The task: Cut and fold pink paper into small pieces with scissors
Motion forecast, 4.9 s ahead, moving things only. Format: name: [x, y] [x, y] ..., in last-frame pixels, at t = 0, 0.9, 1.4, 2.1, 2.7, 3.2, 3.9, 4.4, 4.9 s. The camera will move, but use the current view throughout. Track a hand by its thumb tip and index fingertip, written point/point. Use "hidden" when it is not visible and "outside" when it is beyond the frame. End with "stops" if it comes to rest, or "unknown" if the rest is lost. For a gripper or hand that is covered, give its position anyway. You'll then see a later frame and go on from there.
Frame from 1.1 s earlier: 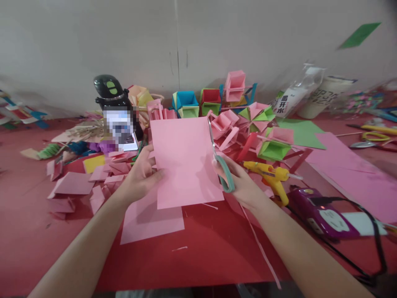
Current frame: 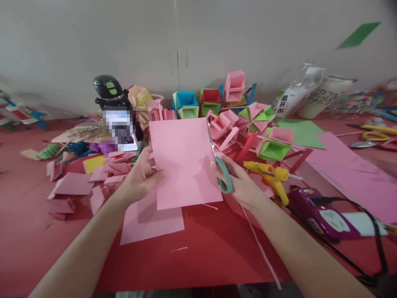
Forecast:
pink paper sheet: [185, 162] [184, 163] [183, 159] [182, 156] [188, 160] [192, 169] [189, 186] [189, 190] [186, 202]
teal-handled scissors: [217, 161] [216, 162] [219, 158] [218, 168] hidden hidden hidden hidden [195, 162]
left hand: [169, 171]/[164, 149] [169, 171]/[165, 149] [168, 171]/[163, 150] [164, 166]/[159, 148] [169, 167]/[166, 152] [172, 170]/[169, 156] [175, 168]/[172, 168] [176, 170]/[175, 163] [170, 163]/[175, 169]
right hand: [210, 162]/[217, 171] [209, 164]/[215, 171] [213, 158]/[217, 164] [213, 166]/[219, 164] unknown

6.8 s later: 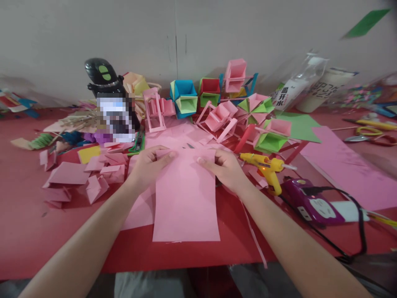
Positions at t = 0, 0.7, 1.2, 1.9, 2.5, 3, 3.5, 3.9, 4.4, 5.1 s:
pink paper sheet: [186, 195] [181, 161] [177, 134] [186, 152] [187, 153] [179, 154] [173, 157] [172, 146] [195, 147] [186, 186]
left hand: [176, 154]/[174, 157] [159, 146]/[151, 137] [150, 142]/[138, 132] [159, 157]/[159, 148] [161, 156]/[163, 144] [166, 156]/[167, 143] [177, 159]/[173, 147] [168, 147]/[160, 138] [167, 148]/[168, 145] [192, 172]/[188, 160]
right hand: [198, 161]/[195, 159] [203, 156]/[203, 151] [208, 151]/[205, 147] [212, 150]/[210, 149] [213, 149]/[211, 147] [213, 154]/[201, 147] [197, 175]/[180, 171] [194, 167]/[207, 132] [210, 148]/[208, 148] [194, 181]/[197, 178]

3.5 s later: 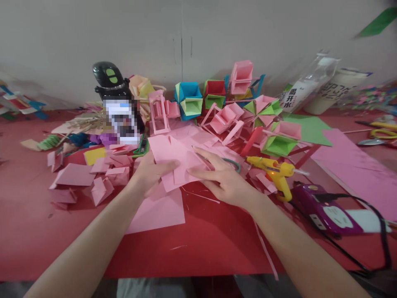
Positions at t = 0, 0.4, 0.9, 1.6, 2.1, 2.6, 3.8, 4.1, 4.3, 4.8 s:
pink paper sheet: [179, 161] [178, 149] [201, 150] [192, 190] [189, 191] [189, 190] [194, 196] [198, 198] [198, 203] [196, 195]
left hand: [183, 162]/[179, 150] [174, 151]/[166, 141] [174, 151]/[174, 148] [198, 176]/[194, 164] [188, 163]/[178, 145] [175, 154]/[166, 151] [156, 179]/[147, 178] [154, 190]/[163, 180] [157, 186]/[164, 179] [156, 190]/[161, 187]
right hand: [203, 179]/[186, 174] [201, 170]/[214, 134] [218, 151]/[215, 152] [200, 186]/[203, 182] [199, 176]/[211, 185] [199, 181]/[201, 178] [214, 157]/[209, 159] [213, 157]/[208, 159] stops

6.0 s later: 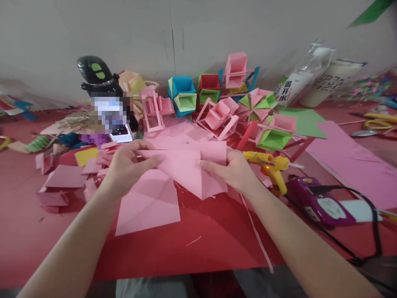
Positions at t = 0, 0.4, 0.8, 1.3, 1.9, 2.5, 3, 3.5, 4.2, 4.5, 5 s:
pink paper sheet: [191, 168] [188, 169] [188, 168] [182, 174] [182, 170] [182, 167] [177, 170] [180, 184] [191, 196] [200, 212] [198, 206]
left hand: [165, 158]/[156, 154] [162, 150]/[152, 134] [171, 152]/[170, 145] [159, 143]/[160, 155] [163, 142]/[167, 145] [179, 157]/[169, 143] [180, 156]/[169, 146] [172, 153]/[164, 135] [158, 155]/[160, 149] [162, 187]/[171, 176] [161, 169]/[162, 168]
right hand: [200, 163]/[200, 154] [199, 158]/[198, 155] [199, 158]/[195, 155] [186, 178]/[188, 150] [188, 170]/[190, 157] [195, 160]/[198, 146] [188, 168]/[190, 162] [188, 172]/[193, 176] [196, 173]/[195, 176] [197, 186]/[196, 189] [199, 181]/[197, 184]

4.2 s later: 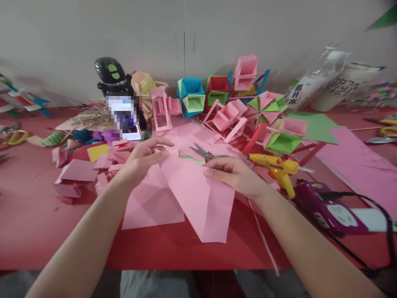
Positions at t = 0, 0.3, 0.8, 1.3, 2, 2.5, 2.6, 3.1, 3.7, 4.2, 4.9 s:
pink paper sheet: [200, 195] [208, 211] [206, 205] [203, 193] [198, 190] stops
left hand: [169, 154]/[171, 148] [172, 185]/[180, 175] [171, 167]/[171, 166] [173, 150]/[170, 151] [174, 147]/[170, 144] [169, 145]/[167, 144] [169, 145]/[168, 144] [170, 146]/[168, 146] [170, 147]/[169, 146] [169, 145]/[167, 144] [173, 149]/[165, 140]
right hand: [205, 173]/[203, 176] [205, 186]/[204, 188] [207, 181]/[205, 184] [205, 170]/[206, 175] [204, 166]/[210, 176] stops

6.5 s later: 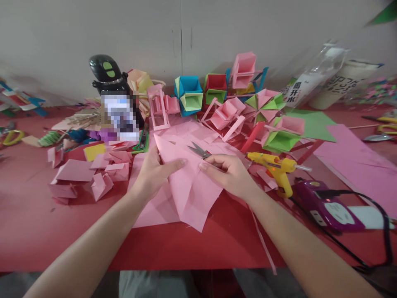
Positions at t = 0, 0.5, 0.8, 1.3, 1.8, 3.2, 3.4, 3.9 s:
pink paper sheet: [190, 184] [190, 184] [190, 184] [190, 184] [190, 184] [190, 184] [192, 172] [197, 171]
right hand: [199, 166]/[203, 174] [198, 166]/[202, 174] [199, 166]/[203, 174] [199, 166]/[203, 174] [198, 166]/[203, 174] [198, 167]/[204, 174] [206, 163]/[208, 169] [221, 154]/[220, 161]

